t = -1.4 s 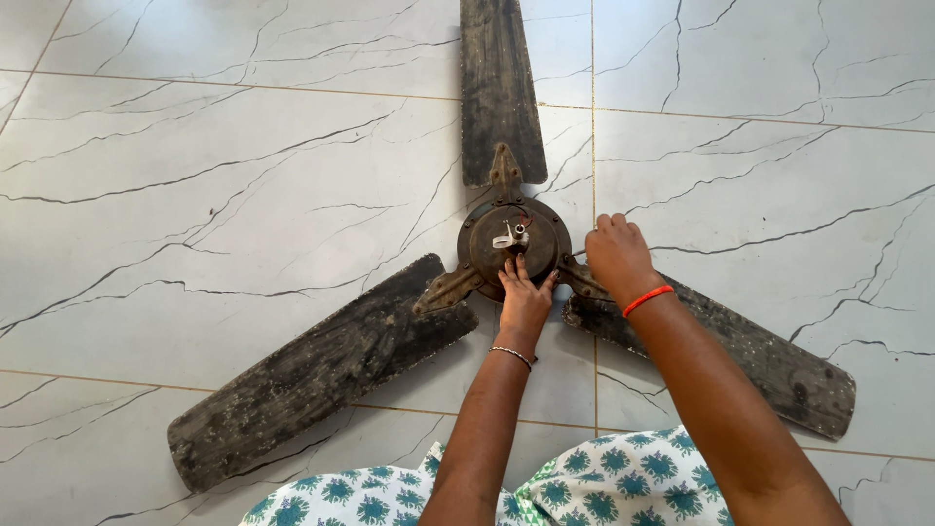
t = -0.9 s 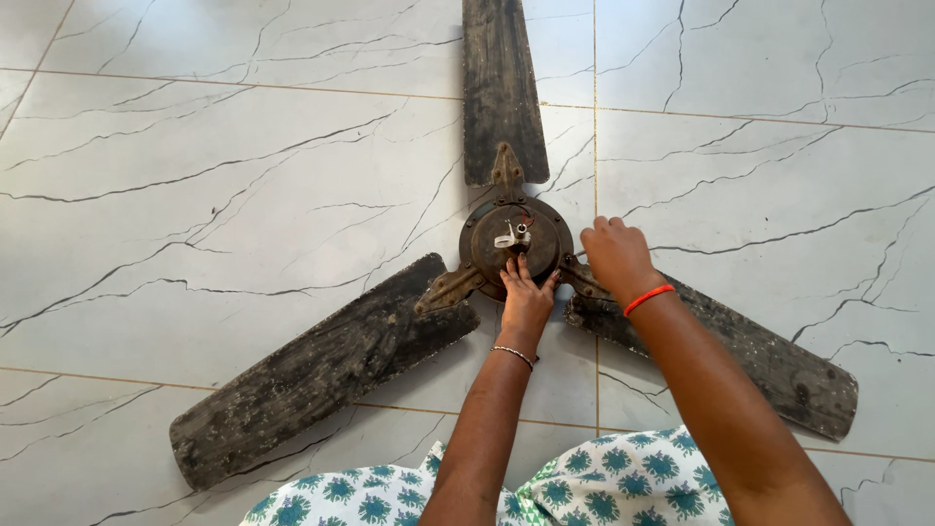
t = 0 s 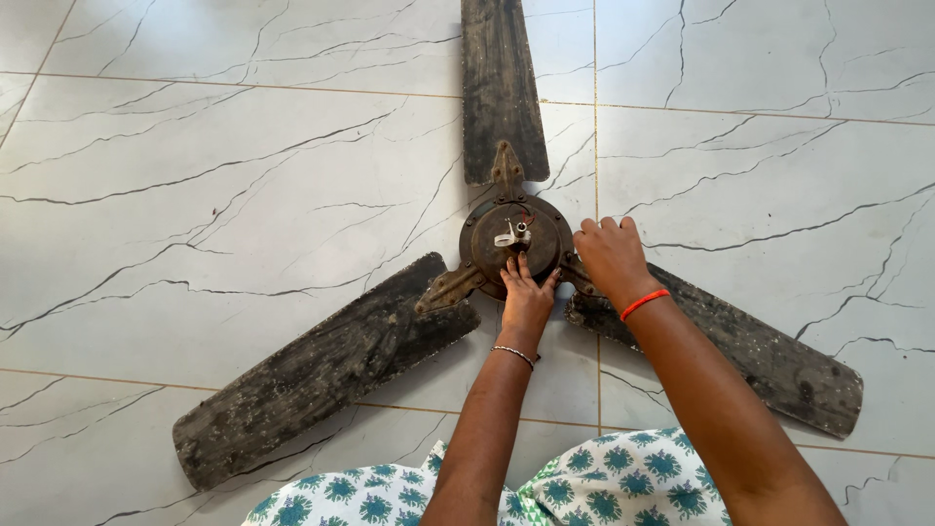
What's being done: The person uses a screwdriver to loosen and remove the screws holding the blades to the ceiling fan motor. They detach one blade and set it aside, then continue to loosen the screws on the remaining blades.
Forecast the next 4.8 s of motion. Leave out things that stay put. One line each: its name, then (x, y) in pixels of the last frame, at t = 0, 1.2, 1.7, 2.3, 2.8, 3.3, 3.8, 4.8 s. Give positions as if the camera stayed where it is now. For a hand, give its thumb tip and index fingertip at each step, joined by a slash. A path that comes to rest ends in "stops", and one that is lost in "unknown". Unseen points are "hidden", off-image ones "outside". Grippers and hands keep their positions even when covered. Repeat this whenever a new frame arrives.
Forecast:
small screwdriver: (577, 253) (560, 250) (557, 250) (557, 253) (559, 251) (560, 250) (560, 251) (528, 333)
left hand: (540, 292)/(555, 267) (538, 292)/(552, 269) (538, 293)/(550, 271) (537, 294)/(551, 271) (536, 295)/(550, 273) (536, 294)/(549, 273) (535, 294)/(550, 271) (509, 353)/(515, 323)
right hand: (597, 251)/(589, 247) (564, 257)/(573, 256) (565, 260)/(573, 253) (563, 261)/(576, 257) (565, 261)/(576, 258) (565, 260)/(573, 257) (566, 262)/(574, 259) (529, 353)/(536, 345)

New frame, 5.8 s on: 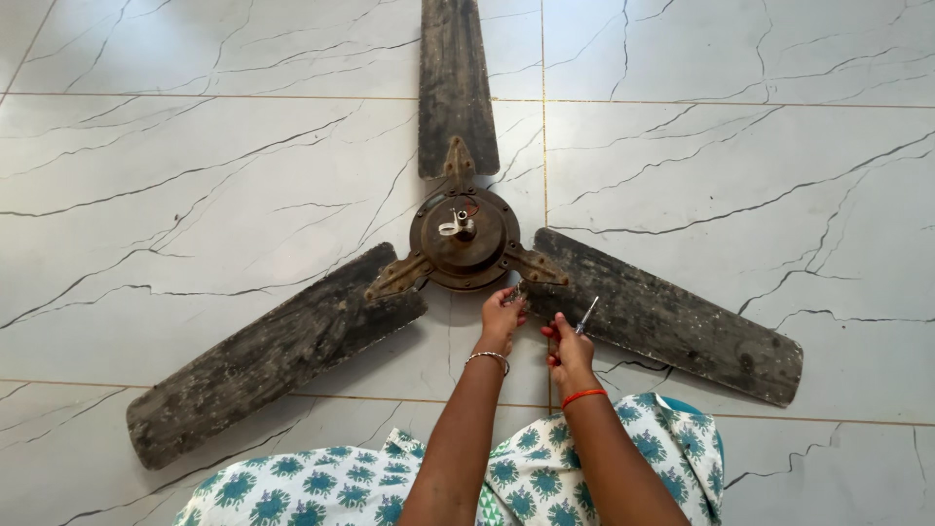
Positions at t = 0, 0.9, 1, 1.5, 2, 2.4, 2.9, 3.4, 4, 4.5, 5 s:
small screwdriver: (583, 321) (679, 269) (681, 271) (686, 278) (628, 292) (574, 284) (555, 263) (567, 275) (577, 299) (484, 287) (474, 292)
single dusty fan blade: (665, 317) (684, 221) (673, 213) (675, 203) (694, 210) (701, 246) stops
ceiling fan motor with blades: (465, 238) (465, 238) (465, 238) (465, 238) (465, 238) (465, 238) (484, 246) (485, 257) (496, 279) (503, 279) (504, 283)
left hand: (524, 296)/(519, 287) (558, 279)/(535, 276) (560, 281)/(537, 278) (600, 296)/(593, 299) (577, 288)/(582, 306) (522, 296)/(524, 303) (462, 320)/(423, 293) (450, 329)/(420, 287) (462, 334)/(441, 288) (463, 342)/(458, 287) (449, 342)/(460, 292)
right hand: (558, 314)/(554, 325) (644, 284)/(659, 273) (648, 284)/(670, 271) (665, 276)/(674, 266) (634, 311)/(639, 305) (560, 290)/(564, 305) (537, 261)/(540, 277) (542, 279)/(544, 290) (566, 301)/(562, 289) (490, 290)/(496, 278) (478, 293)/(483, 284)

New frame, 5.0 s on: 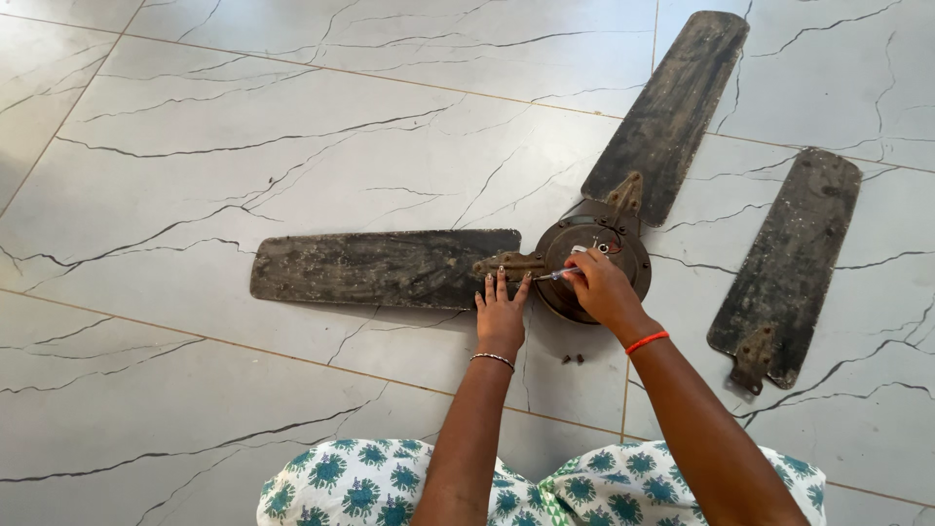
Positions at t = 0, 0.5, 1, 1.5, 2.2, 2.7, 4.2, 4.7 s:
right hand: (564, 274)/(569, 266) (569, 266)/(573, 255) (561, 267)/(565, 259) (564, 267)/(555, 259) (552, 263)/(556, 255) (552, 248)/(567, 255) (555, 263)/(550, 251) (547, 260)/(540, 250)

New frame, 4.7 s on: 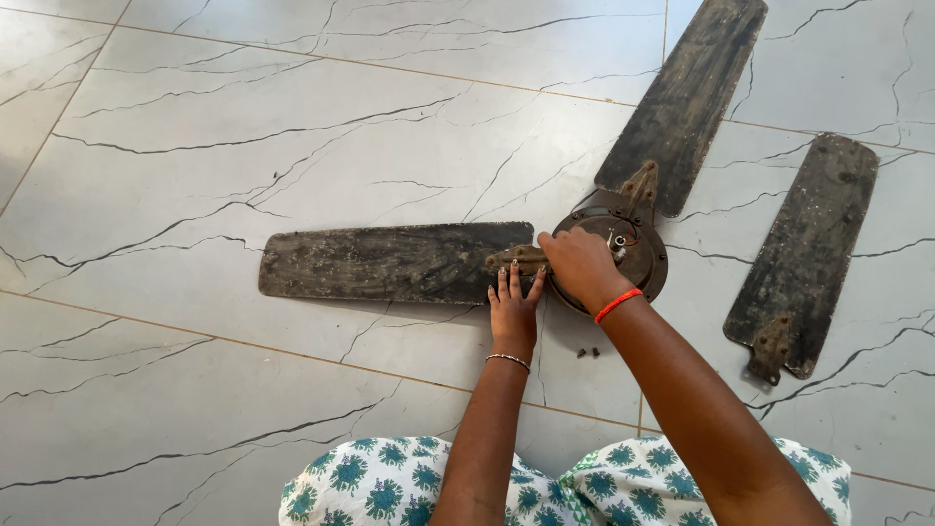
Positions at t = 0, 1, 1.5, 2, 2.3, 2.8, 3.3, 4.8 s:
small screwdriver: (559, 263) (560, 264) (560, 263) hidden hidden hidden (571, 240) (575, 253)
left hand: (523, 312)/(541, 267) (519, 319)/(540, 268) (520, 316)/(540, 268) (519, 317)/(539, 269) (518, 320)/(538, 270) (520, 319)/(538, 268) (519, 318)/(537, 267) (536, 272)/(537, 265)
right hand: (559, 256)/(551, 245) (572, 252)/(566, 249) (568, 252)/(567, 251) (564, 254)/(556, 248) (565, 254)/(562, 246) (567, 256)/(566, 252) (580, 245)/(582, 245) (567, 260)/(574, 274)

